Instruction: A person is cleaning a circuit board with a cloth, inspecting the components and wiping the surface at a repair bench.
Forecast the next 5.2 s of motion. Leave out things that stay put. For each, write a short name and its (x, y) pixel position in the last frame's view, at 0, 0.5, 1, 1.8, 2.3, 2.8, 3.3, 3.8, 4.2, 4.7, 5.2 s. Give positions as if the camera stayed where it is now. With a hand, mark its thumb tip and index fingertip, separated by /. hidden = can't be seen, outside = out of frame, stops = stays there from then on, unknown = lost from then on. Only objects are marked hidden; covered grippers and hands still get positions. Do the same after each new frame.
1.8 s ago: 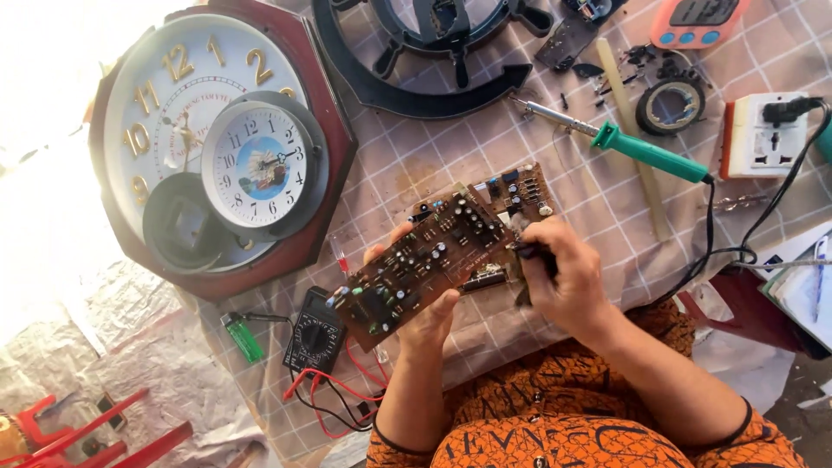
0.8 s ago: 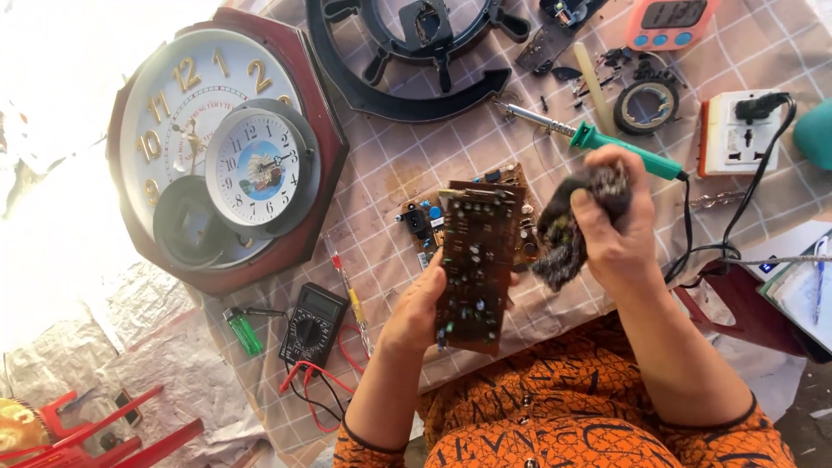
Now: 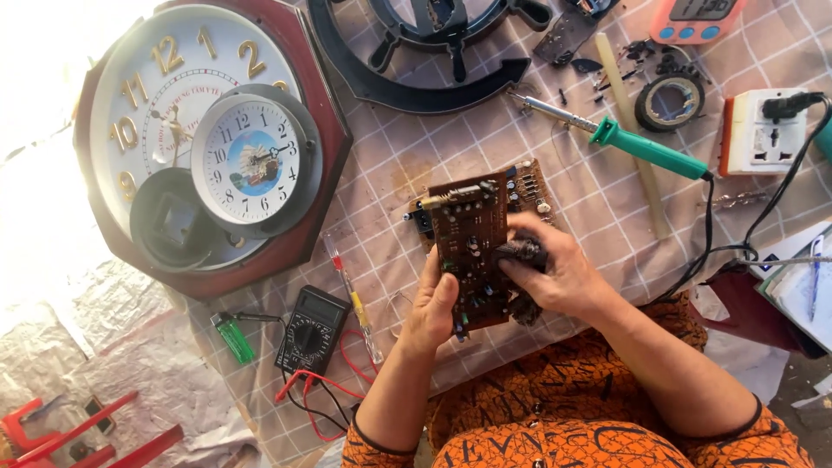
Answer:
long narrow dark brown circuit board: (473, 256) (481, 257) (487, 261) (501, 263) (497, 266) (442, 238) (432, 238) (409, 234) stops
dark patterned cleaning cloth: (523, 270) (531, 271) (545, 248) (548, 256) (540, 273) (542, 305) (542, 298) (518, 322) (530, 312) (516, 316) (518, 299)
left hand: (460, 275)/(453, 231) (468, 275)/(463, 235) (476, 277)/(473, 232) (489, 289)/(497, 238) (474, 280)/(483, 237) (421, 255)/(449, 219) (413, 261)/(429, 223) (401, 266)/(392, 225) (395, 263)/(377, 221) (421, 268)/(398, 227) (410, 268)/(403, 225)
right hand: (498, 263)/(487, 229) (504, 260)/(503, 246) (524, 243)/(530, 196) (512, 247)/(508, 223) (522, 245)/(509, 216) (518, 303)/(516, 268) (526, 272)/(512, 256) (506, 303)/(494, 248) (524, 302)/(505, 240) (487, 281)/(480, 260) (500, 264)/(488, 275)

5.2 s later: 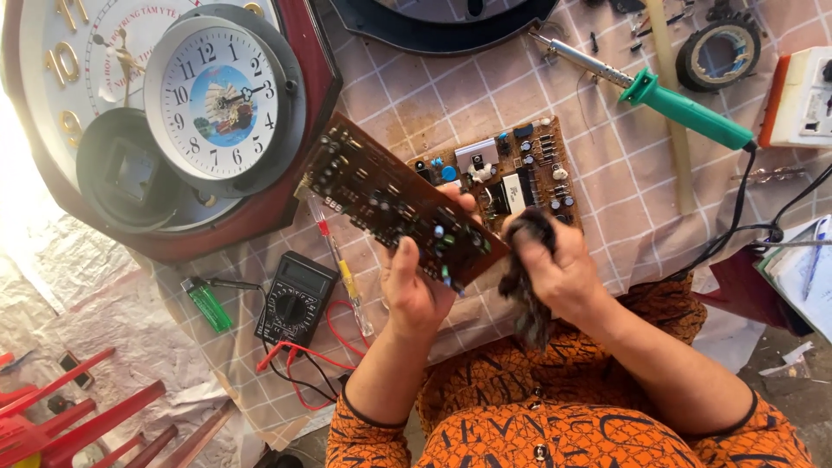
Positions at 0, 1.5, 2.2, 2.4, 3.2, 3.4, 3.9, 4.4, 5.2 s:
long narrow dark brown circuit board: (403, 204) (403, 192) (413, 197) (410, 199) (395, 195) (395, 200) (382, 210) (387, 207) (425, 252)
dark patterned cleaning cloth: (528, 276) (498, 275) (504, 242) (492, 243) (482, 235) (479, 236) (473, 252) (537, 308) (579, 270)
left hand: (409, 237)/(402, 187) (469, 239)/(425, 186) (461, 247)/(418, 186) (428, 238)/(414, 180) (414, 232)/(404, 182) (413, 235)/(401, 184) (407, 239)/(393, 186) (398, 235)/(407, 179) (441, 249)/(454, 206)
right hand: (510, 236)/(495, 247) (496, 272)/(474, 238) (507, 255)/(487, 234) (490, 259)/(464, 234) (502, 249)/(469, 223) (507, 251)/(470, 224) (503, 268)/(464, 243) (530, 282)/(492, 276) (610, 233)/(584, 216)

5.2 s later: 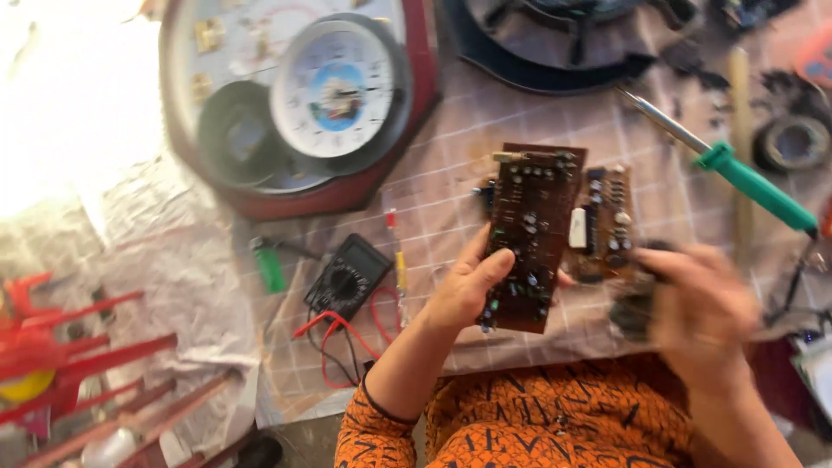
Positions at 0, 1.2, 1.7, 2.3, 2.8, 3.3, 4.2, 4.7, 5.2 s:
long narrow dark brown circuit board: (530, 237) (285, 139) stops
wide tan power supply circuit board: (588, 224) (588, 224) (578, 228) (549, 232) (343, 251) (487, 180) (562, 199) (571, 191) (584, 180)
dark patterned cleaning cloth: (640, 296) (680, 297) (652, 272) (713, 264) (487, 204) (395, 221) stops
left hand: (507, 255)/(523, 223) (324, 161)/(325, 175) (507, 245)/(487, 218) (483, 246)/(485, 208) (310, 340)/(284, 337) (417, 263)/(399, 243) (477, 195)/(496, 159) (468, 181)/(495, 156) (489, 188)/(501, 156)
right hand: (666, 277)/(644, 256) (707, 269)/(687, 251) (671, 233)/(652, 203) (732, 222)/(720, 192) (556, 178)/(522, 114) (559, 253)/(549, 232) (637, 186)/(623, 166) (650, 182)/(637, 160) (664, 168)/(650, 149)

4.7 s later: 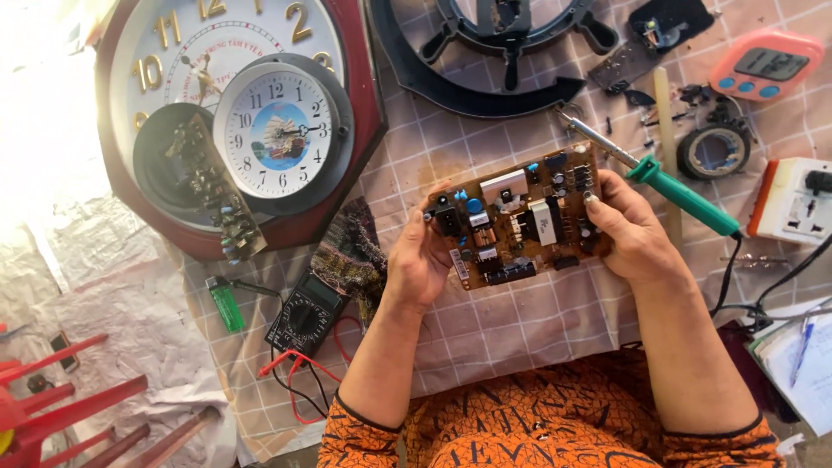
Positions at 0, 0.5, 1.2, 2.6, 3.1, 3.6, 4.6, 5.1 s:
wide tan power supply circuit board: (517, 217) (524, 210) (495, 200) (525, 249) (512, 226) (514, 224) (522, 213) (505, 190)
left hand: (419, 212)/(444, 186) (439, 219)/(448, 187) (447, 233)/(452, 223) (457, 242)/(464, 209) (449, 242)/(435, 192) (441, 243)/(436, 202) (451, 239)/(452, 202) (451, 242)/(440, 193)
right hand: (591, 203)/(578, 181) (598, 193)/(584, 175) (555, 239)/(541, 206) (607, 195)/(592, 198) (583, 231)/(555, 182) (587, 234)/(565, 182) (597, 221)/(566, 175) (587, 232)/(587, 161)

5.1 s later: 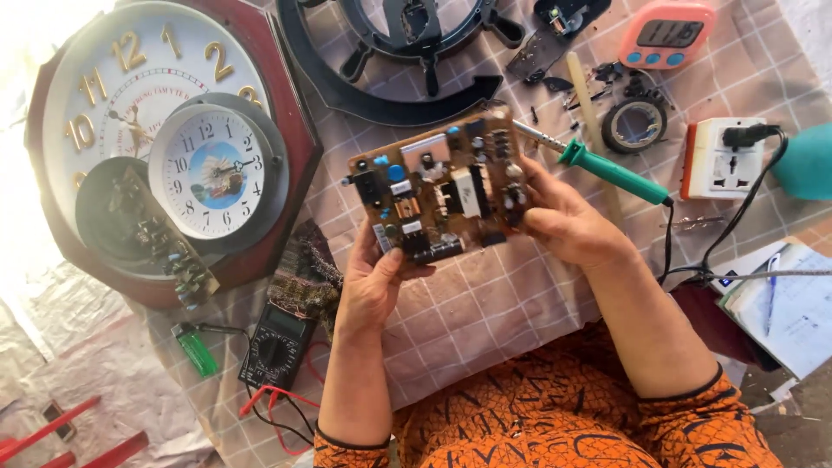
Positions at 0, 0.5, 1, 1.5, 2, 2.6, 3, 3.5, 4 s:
wide tan power supply circuit board: (439, 191) (440, 187) (441, 200) (365, 259) (478, 157) (445, 209) (442, 217) (449, 220) (454, 222)
dark patterned cleaning cloth: (307, 273) (307, 273) (307, 273) (307, 273) (307, 273) (307, 273) (316, 278) (560, 297) (477, 232)
left hand: (396, 250)/(379, 204) (425, 262)/(382, 199) (391, 257)/(331, 202) (394, 289)/(363, 211) (370, 258)/(379, 241) (373, 227)/(409, 206) (358, 228)/(391, 205) (387, 231)/(415, 213) (379, 233)/(406, 214)
right hand: (523, 220)/(512, 151) (508, 215)/(509, 143) (497, 252)/(502, 211) (399, 333)/(377, 327) (592, 175)/(590, 146) (490, 238)/(476, 221) (341, 287)/(329, 273) (584, 281)/(546, 261) (500, 227)/(479, 204)

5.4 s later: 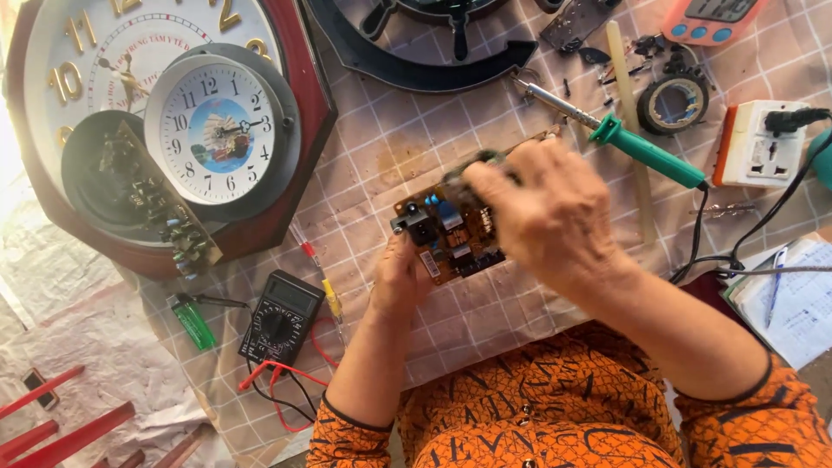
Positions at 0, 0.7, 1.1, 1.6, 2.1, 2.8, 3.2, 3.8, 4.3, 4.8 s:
wide tan power supply circuit board: (476, 214) (470, 214) (468, 219) (466, 204) (457, 213) (468, 205) (473, 213) (442, 177) stops
dark patterned cleaning cloth: (471, 175) (469, 177) (490, 161) (627, 217) (566, 228) (591, 218) (604, 174) (528, 226) (549, 216) (553, 211)
left hand: (410, 228)/(447, 208) (417, 231)/(448, 198) (404, 224)/(436, 201) (381, 207)/(416, 189) (385, 219)/(406, 196) (377, 210)/(401, 189) (380, 214)/(405, 192) (360, 214)/(369, 189) (364, 218)/(369, 191) (367, 220)/(368, 190)
right hand: (478, 183)/(475, 158) (524, 166)/(473, 158) (519, 155)/(492, 153) (646, 183)/(602, 185) (563, 203)/(532, 186) (584, 193)/(568, 179) (605, 161)/(600, 132) (542, 215)/(530, 199) (567, 212)/(558, 191) (574, 198)/(562, 173)

